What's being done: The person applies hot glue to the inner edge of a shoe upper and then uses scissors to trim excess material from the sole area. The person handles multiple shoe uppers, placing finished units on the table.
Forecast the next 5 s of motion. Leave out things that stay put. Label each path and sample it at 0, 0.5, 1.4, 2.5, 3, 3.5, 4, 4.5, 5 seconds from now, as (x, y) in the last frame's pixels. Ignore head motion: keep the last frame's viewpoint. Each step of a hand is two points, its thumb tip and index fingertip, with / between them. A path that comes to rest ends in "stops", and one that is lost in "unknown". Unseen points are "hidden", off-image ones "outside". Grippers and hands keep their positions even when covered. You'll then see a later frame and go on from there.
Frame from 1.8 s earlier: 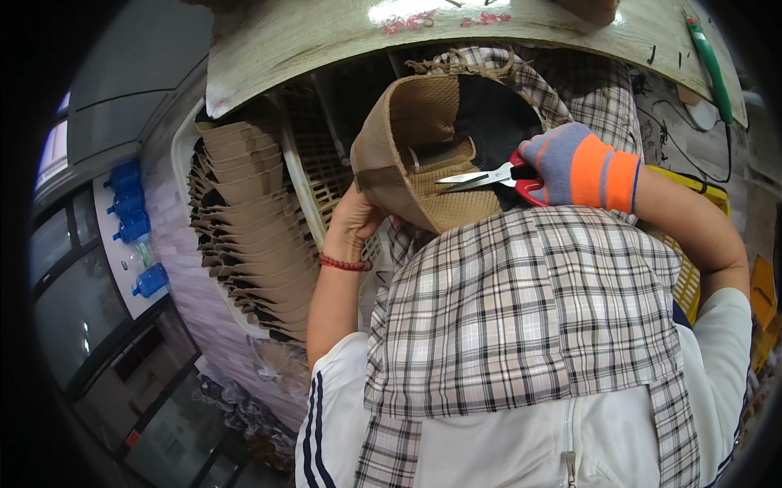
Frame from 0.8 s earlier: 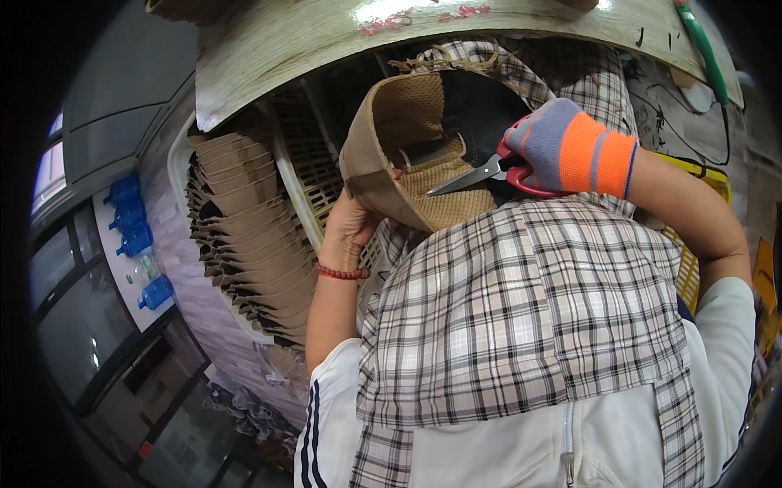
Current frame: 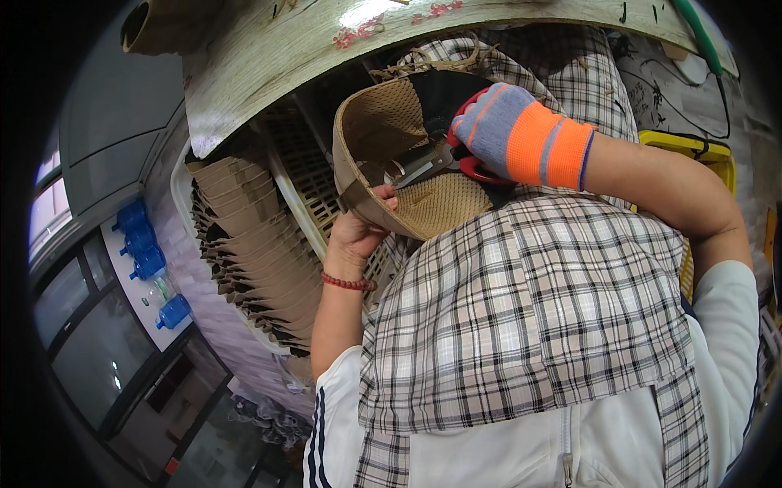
red-handled scissors: (447, 156) (495, 139) (464, 165) (445, 138) (431, 133) (459, 159) (494, 131) (482, 121) (525, 126)
tan shoe upper: (418, 149) (427, 154) (426, 152) (421, 157) (423, 157) (425, 151) (425, 138) (425, 140) (307, 122)
left hand: (386, 198)/(391, 187) (391, 203)/(395, 187) (401, 209)/(399, 187) (348, 156)/(354, 140) (345, 146)/(354, 139) (352, 148)/(356, 136) (365, 121)/(368, 106) (368, 124)/(370, 106) (254, 138)/(270, 102)
right hand: (483, 151)/(478, 136) (519, 175)/(516, 118) (488, 201)/(507, 149) (447, 147)/(505, 165) (425, 146)/(495, 144) (460, 183)/(512, 169) (502, 85)/(514, 160) (492, 124)/(522, 150) (544, 155)/(531, 160)

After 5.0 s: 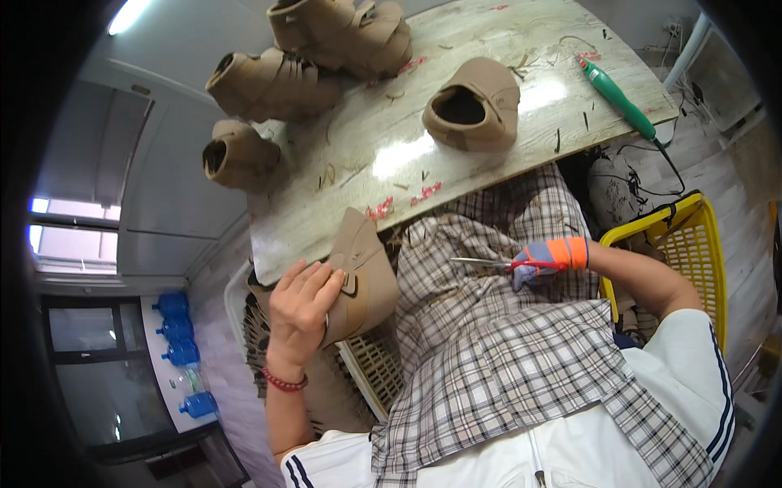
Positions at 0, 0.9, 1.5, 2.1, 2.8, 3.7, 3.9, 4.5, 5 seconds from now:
red-handled scissors: (507, 264) (495, 259) (518, 261) (488, 248) (485, 250) (474, 258) (475, 259) (490, 220) (495, 301)
tan shoe upper: (354, 278) (484, 106) stops
tan shoe upper: (318, 27) (318, 27) (235, 73) (443, 293) (450, 289) (450, 288) (451, 286) (443, 287) (444, 298)
left hand: (324, 285)/(334, 265) (373, 20)/outside (163, 109)/(178, 95) (372, 313)/(387, 305) (396, 304)/(403, 294) (392, 306)/(402, 292) (390, 306)/(402, 290) (381, 308)/(392, 290) (414, 335)/(416, 325)
right hand: (523, 283)/(516, 288) (508, 275)/(496, 290) (522, 273)/(513, 271) (506, 251)/(496, 235) (499, 253)/(492, 237) (493, 255)/(483, 239) (491, 256)/(486, 241) (485, 237)/(492, 226) (510, 306)/(509, 285)

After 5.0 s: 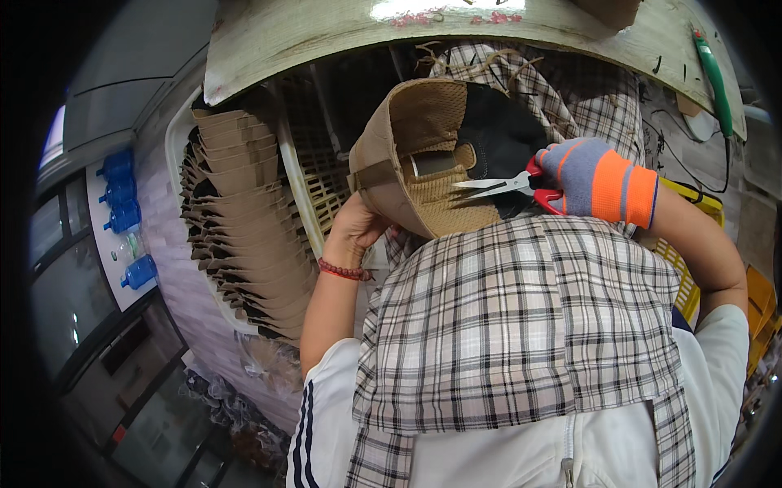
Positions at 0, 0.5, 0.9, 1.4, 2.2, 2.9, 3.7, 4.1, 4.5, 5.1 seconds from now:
red-handled scissors: (520, 183) (505, 182) (508, 179) (487, 168) (516, 156) (505, 166) (469, 179) (504, 158) (506, 140) (481, 140)
left hand: (400, 195)/(401, 181) (411, 206)/(400, 181) (411, 205)/(397, 191) (400, 203)/(403, 190) (404, 205)/(405, 190) (407, 208)/(409, 189) (404, 208)/(404, 191) (372, 167)/(379, 146) (381, 135)/(390, 125) (376, 139)/(383, 123)
right hand: (540, 196)/(542, 171) (525, 188)/(527, 166) (530, 179)/(526, 158) (511, 171)/(507, 150) (534, 192)/(544, 139) (525, 194)/(535, 152) (487, 210)/(511, 175) (513, 159)/(556, 195) (519, 122)/(540, 181) (503, 152)/(533, 169)

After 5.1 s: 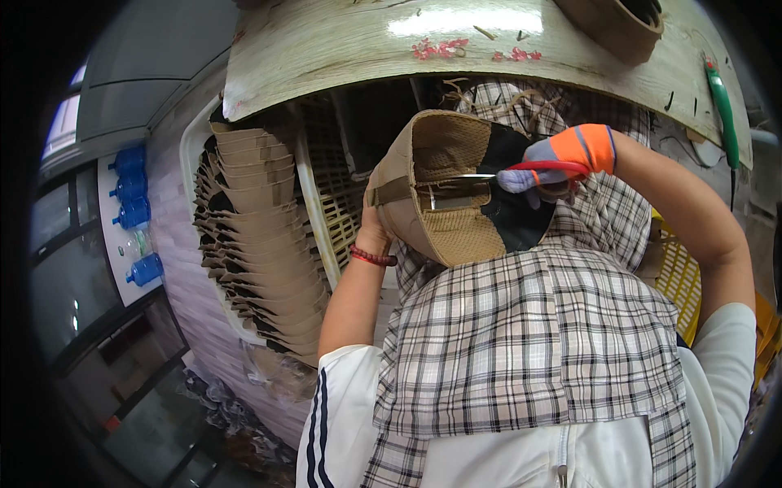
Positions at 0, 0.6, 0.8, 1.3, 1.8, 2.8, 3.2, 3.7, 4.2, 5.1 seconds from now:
red-handled scissors: (495, 176) (472, 178) (470, 185) (560, 190) (545, 201) (546, 192) (603, 147) (539, 147) (548, 140) (523, 145)
tan shoe upper: (457, 185) (447, 190) (449, 189) (389, 121) (620, 3) stops
tan shoe upper: hidden hidden hidden hidden hidden hidden (438, 130) (461, 157) (464, 161) (466, 163)
left hand: (392, 167)/(399, 150) (390, 161)/(399, 143) (393, 163)/(396, 142) (356, 143)/(370, 101) unknown
right hand: (516, 189)/(544, 205) (468, 193)/(526, 206) (462, 203)/(520, 211) (565, 215)/(574, 190) (553, 223)/(563, 195) (557, 211)/(568, 191) (602, 177)/(617, 148) (560, 162)/(559, 138) (567, 154)/(568, 134) (544, 154)/(543, 133)

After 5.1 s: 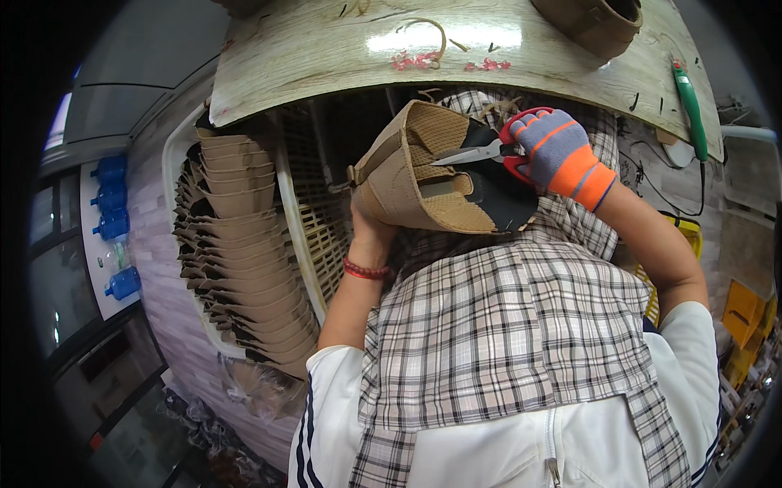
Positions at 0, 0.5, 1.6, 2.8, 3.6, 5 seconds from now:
red-handled scissors: (494, 150) (502, 146) (495, 217) (452, 202) (494, 202) (489, 192)
tan shoe upper: (440, 170) (439, 169) (433, 199) (420, 196) (431, 202) (435, 195)
left hand: (382, 161)/(378, 152) (380, 163)/(377, 156) (399, 228)/(387, 216) (389, 230)/(390, 217) (400, 236)/(396, 214) (375, 200)/(382, 185)
right hand: (513, 158)/(512, 139) (517, 157)/(520, 137) (510, 225)/(512, 203) (482, 201)/(476, 185) (508, 231)/(515, 190) (506, 224)/(536, 207)

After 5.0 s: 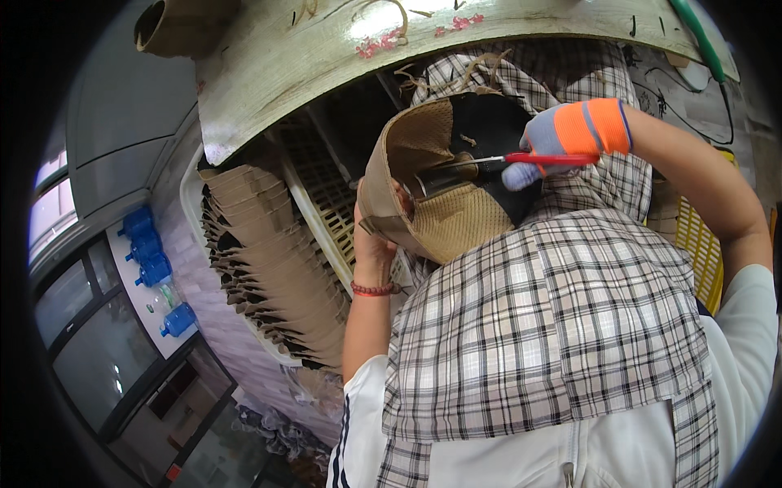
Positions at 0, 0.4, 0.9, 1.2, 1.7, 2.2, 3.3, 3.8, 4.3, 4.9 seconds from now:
red-handled scissors: (499, 160) (463, 156) (449, 155) (440, 154) (532, 158) (545, 128) (567, 114) (531, 118) (504, 103) (493, 106)
tan shoe upper: (447, 173) (434, 171) (440, 173) (438, 171) (396, 188) hidden outside stops
left hand: (384, 197)/(388, 178) (364, 168)/(372, 157) (372, 165)/(373, 151) (381, 166)/(378, 150) (343, 176)/(352, 151) unknown
right hand: (522, 192)/(554, 165) (463, 158)/(533, 180) (443, 158)/(526, 169) (437, 168)/(513, 168) (547, 190)/(551, 176) (557, 159)/(552, 163) (576, 150)/(568, 142) (551, 128)/(547, 102) (527, 107)/(516, 86) (515, 107)/(507, 86)

